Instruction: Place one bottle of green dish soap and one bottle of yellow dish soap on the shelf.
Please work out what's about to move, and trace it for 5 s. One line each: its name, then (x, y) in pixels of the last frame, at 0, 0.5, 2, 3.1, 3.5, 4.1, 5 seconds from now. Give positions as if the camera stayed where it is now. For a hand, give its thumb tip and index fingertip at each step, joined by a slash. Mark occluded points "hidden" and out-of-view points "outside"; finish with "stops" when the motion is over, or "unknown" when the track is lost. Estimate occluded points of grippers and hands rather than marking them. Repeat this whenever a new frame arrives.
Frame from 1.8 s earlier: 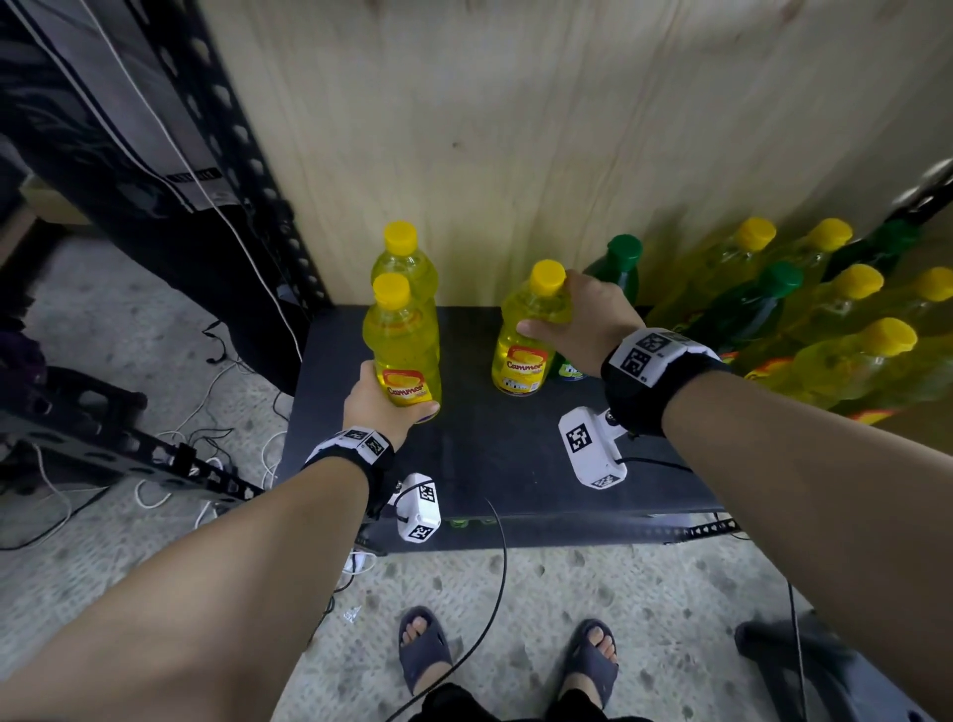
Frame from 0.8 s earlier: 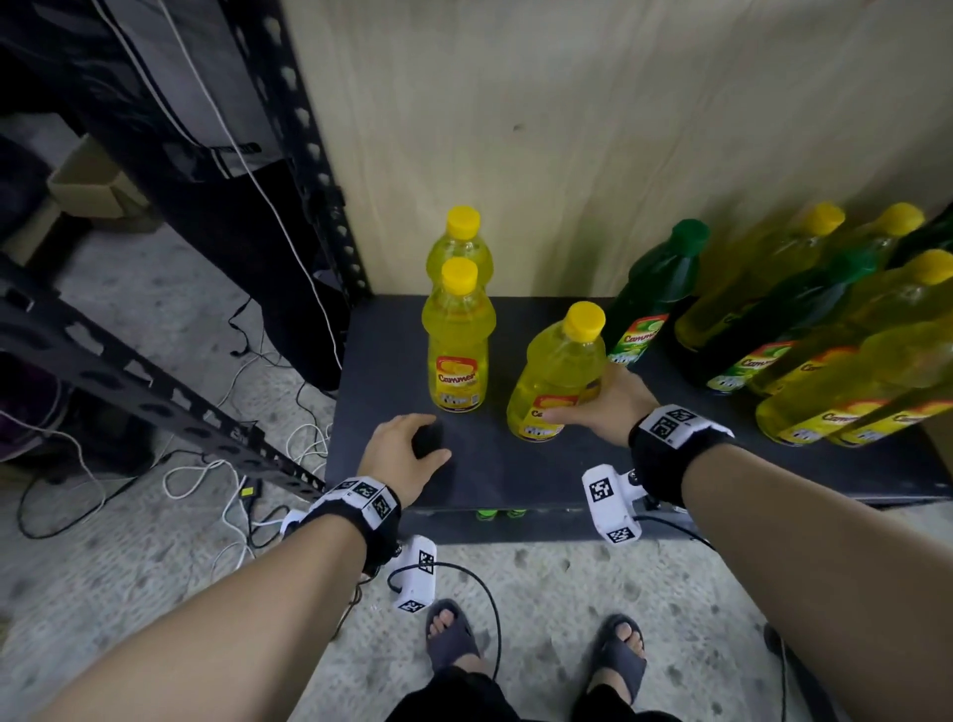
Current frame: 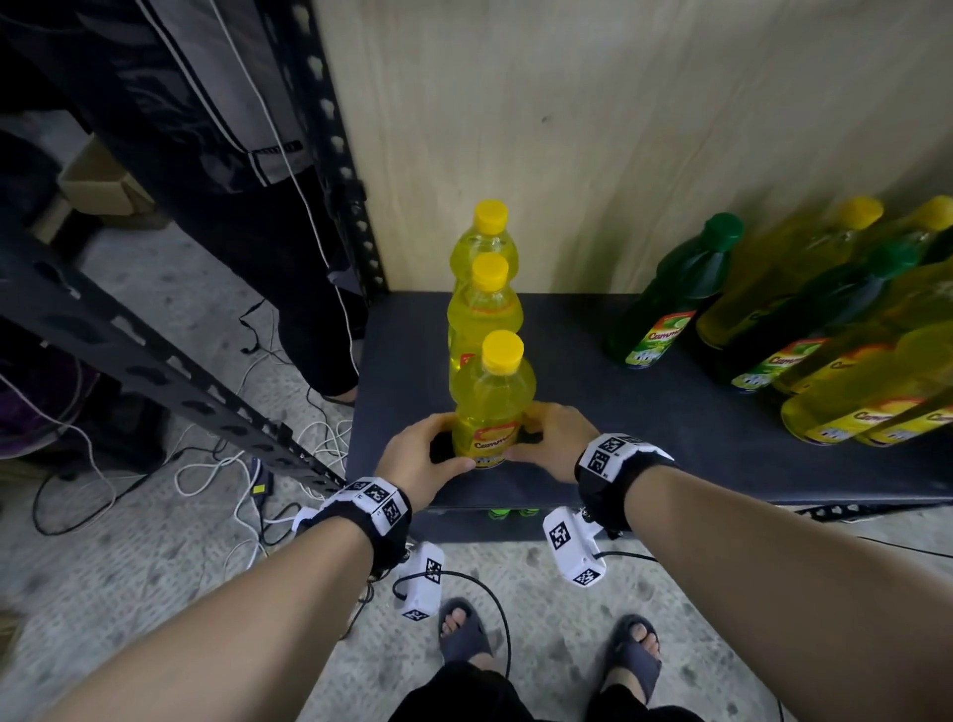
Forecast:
yellow dish soap bottle: (493, 405) (490, 397) (510, 393) stops
yellow dish soap bottle: (874, 387) (874, 387) (914, 376) (801, 388) (696, 376) (647, 373) (591, 318)
left hand: (473, 459)/(462, 419) (465, 447)/(461, 413) (583, 474)/(566, 437) (588, 461)/(566, 422) (607, 446)/(576, 403) (639, 429)/(615, 391) (607, 387)/(567, 348)
right hand: (500, 451)/(500, 424) (490, 453)/(498, 416) (832, 419)/(860, 426) (775, 394)/(802, 364) (674, 394)/(695, 350) (667, 427)/(663, 398) (642, 365)/(668, 315)

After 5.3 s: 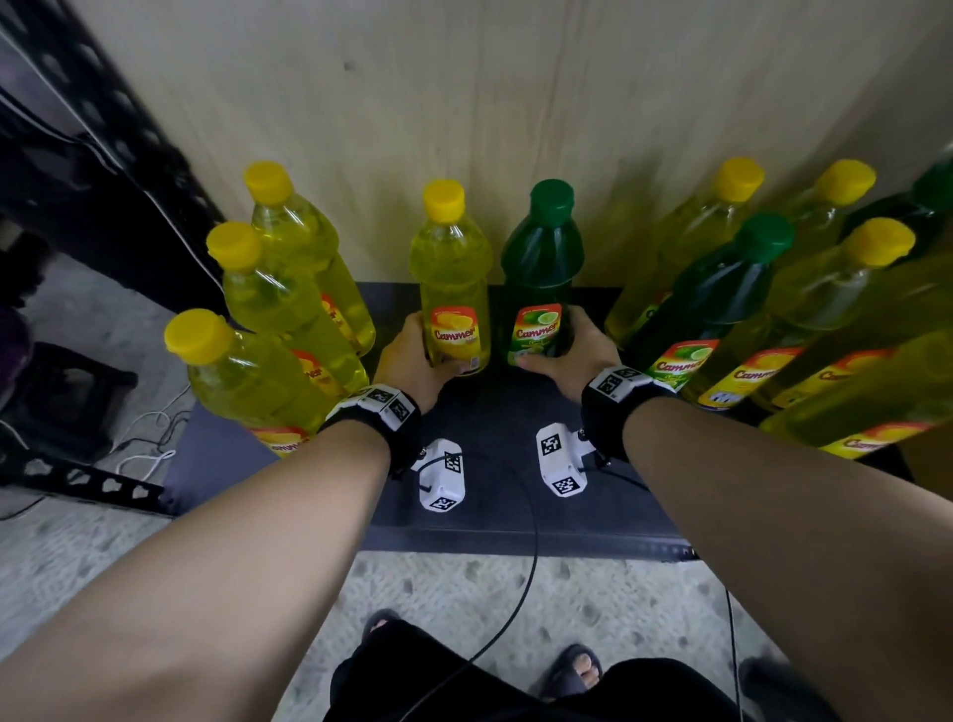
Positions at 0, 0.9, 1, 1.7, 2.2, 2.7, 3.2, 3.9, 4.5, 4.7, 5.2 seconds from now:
yellow dish soap bottle: (451, 283) (456, 276) (455, 278) (451, 276) (443, 258) stops
yellow dish soap bottle: (795, 316) (795, 316) (795, 316) (795, 316) (795, 316) (795, 316) (805, 311) (763, 377) (540, 368) (542, 366) (514, 346)
left hand: (469, 363)/(433, 322) (475, 358)/(442, 314) (474, 358)/(443, 314) (474, 355)/(442, 311) (475, 439)/(441, 375) (474, 448)/(442, 381) (472, 449)/(442, 382) (473, 450)/(444, 381) (469, 455)/(444, 386) (469, 454)/(444, 386) (461, 445)/(432, 379)
right hand: (516, 357)/(551, 311) (517, 354)/(557, 310) (517, 354)/(557, 311) (518, 352)/(561, 309) (598, 384)/(621, 386) (686, 359)/(734, 357) (784, 293)/(896, 274) (733, 354)/(806, 345) (506, 343)/(566, 321) (520, 388)/(566, 360) (496, 437)/(527, 403)

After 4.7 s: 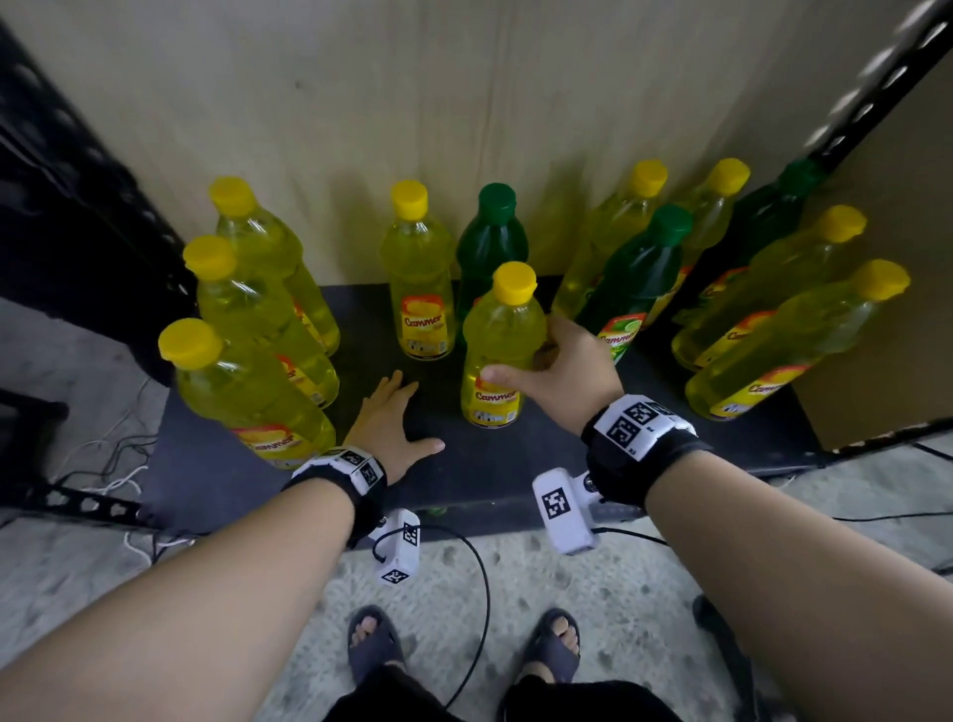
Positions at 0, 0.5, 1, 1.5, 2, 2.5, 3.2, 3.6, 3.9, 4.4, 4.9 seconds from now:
yellow dish soap bottle: (502, 347) (472, 335) (427, 323) (427, 319) (425, 322) (424, 322) (424, 327) stops
yellow dish soap bottle: (789, 342) (789, 342) (789, 342) (789, 342) (789, 342) (789, 342) (789, 342) (774, 347) (703, 361) (573, 370) (521, 382)
left hand: (442, 436)/(412, 377) (434, 428)/(400, 372) (418, 397)/(398, 368) (419, 392)/(401, 362) (420, 391)/(400, 365) (429, 395)/(406, 358) (430, 397)/(401, 368) (433, 395)/(401, 365) (432, 395)/(403, 364) (429, 394)/(404, 357) (428, 394)/(403, 356)
right hand: (485, 367)/(522, 340) (465, 417)/(489, 384) (440, 405)/(448, 367) (443, 399)/(449, 363) (443, 398)/(448, 373) (476, 396)/(498, 365) (735, 367)/(809, 375) (736, 356)/(794, 352) (663, 373)/(705, 365) (540, 441)/(563, 402) (503, 456)/(518, 413)

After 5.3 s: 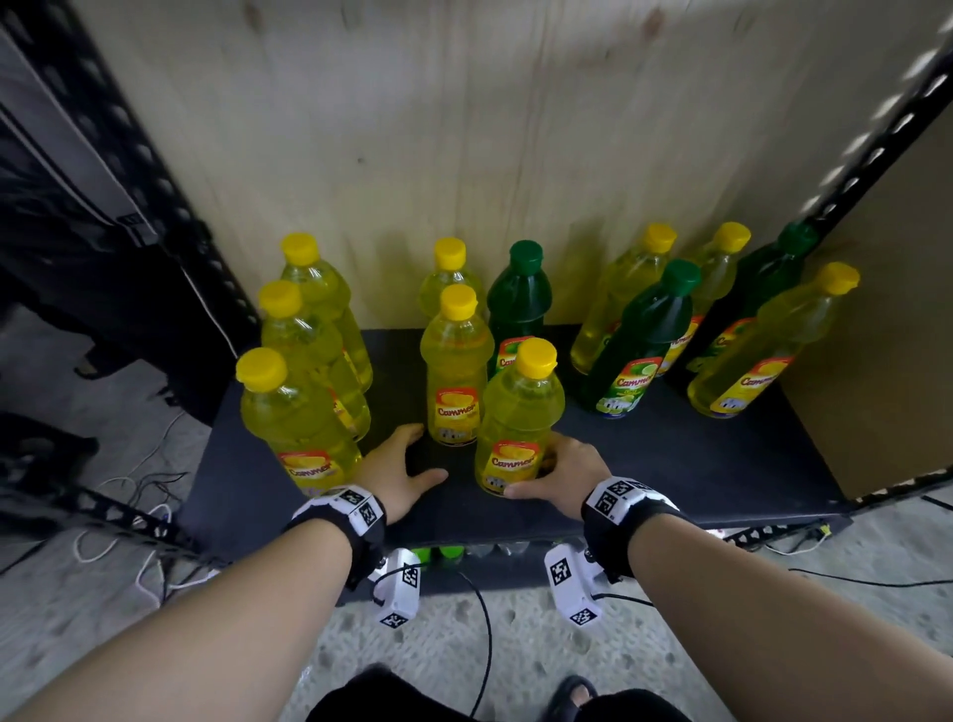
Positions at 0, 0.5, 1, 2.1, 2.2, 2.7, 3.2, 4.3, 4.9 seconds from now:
yellow dish soap bottle: (520, 418) (491, 418) (475, 418) (463, 421) stops
left hand: (444, 466)/(418, 420) (448, 499)/(440, 457) (456, 491)/(440, 447) (446, 482)/(432, 440) (445, 482)/(431, 441) (449, 487)/(432, 454) (445, 502)/(427, 450) stops
right hand: (507, 489)/(519, 442) (491, 490)/(500, 439) (484, 487)/(487, 446) (476, 480)/(471, 443) (476, 480)/(472, 443) (512, 459)/(522, 440) (537, 436)/(551, 422) (504, 377)/(532, 350) (503, 366)/(533, 333)

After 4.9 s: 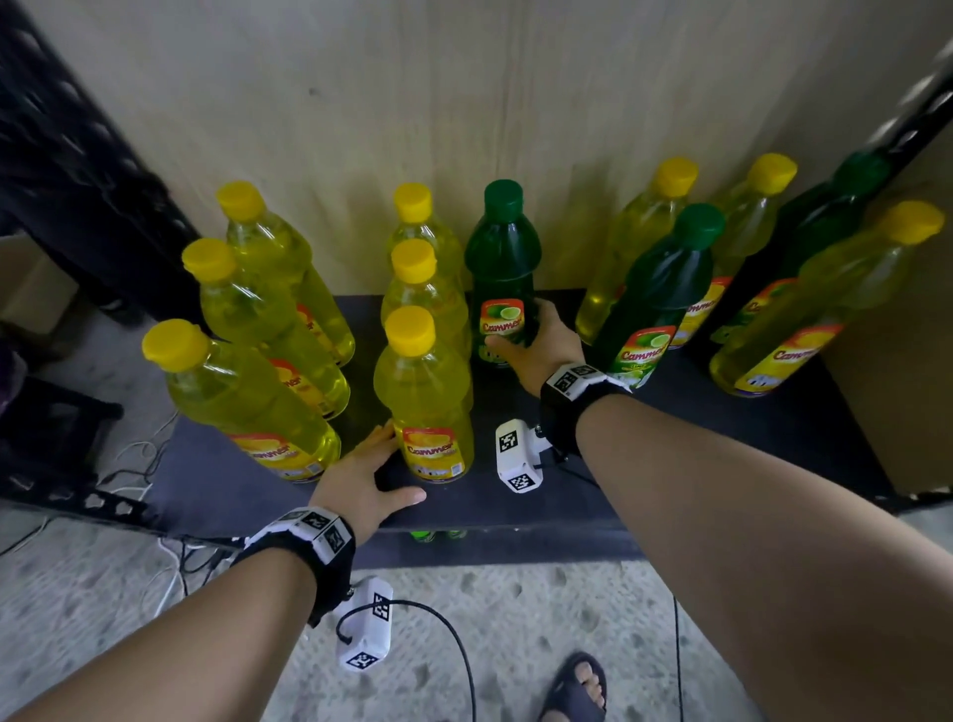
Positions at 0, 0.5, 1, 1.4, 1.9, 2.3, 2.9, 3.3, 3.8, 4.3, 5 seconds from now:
green dish soap bottle: (657, 299) (657, 294) (726, 329) (807, 356) (822, 346) stops
yellow dish soap bottle: (633, 247) (633, 247) (633, 247) (633, 247) (633, 247) (631, 260) (603, 275) (586, 272) stops
right hand: (492, 336)/(529, 299) (599, 348)/(672, 350) (656, 366)/(722, 361) (721, 391)/(813, 397) (631, 275)/(684, 247) (612, 251)/(674, 203) (578, 265)/(646, 222) (559, 255)/(615, 228) (556, 265)/(612, 243) (547, 356)/(589, 322) (557, 340)/(608, 306)

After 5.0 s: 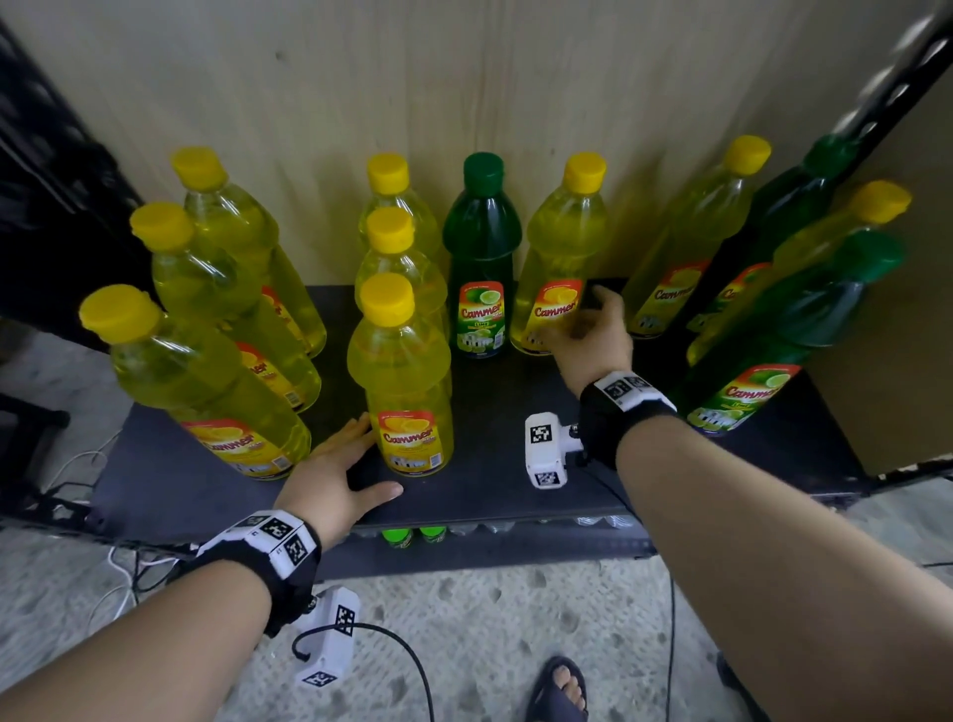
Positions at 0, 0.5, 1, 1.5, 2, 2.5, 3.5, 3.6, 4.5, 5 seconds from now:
green dish soap bottle: (482, 256) (479, 257) (488, 294) (552, 323) (652, 345) (640, 337) (644, 279) (643, 272) (630, 249) (630, 250)
left hand: (397, 481)/(379, 417) (398, 480)/(380, 416) (397, 481)/(379, 418) (398, 481)/(381, 418) (398, 512)/(382, 480) (520, 499)/(505, 459) (552, 444)/(530, 401) stops
right hand: (537, 327)/(588, 293) (470, 237)/(501, 189) (462, 310)/(500, 250) (523, 324)/(571, 280) (629, 328)/(697, 290) (605, 406)/(658, 364) (612, 348)/(657, 323) (611, 342)/(653, 320) (606, 319)/(637, 294) (621, 360)/(654, 335)

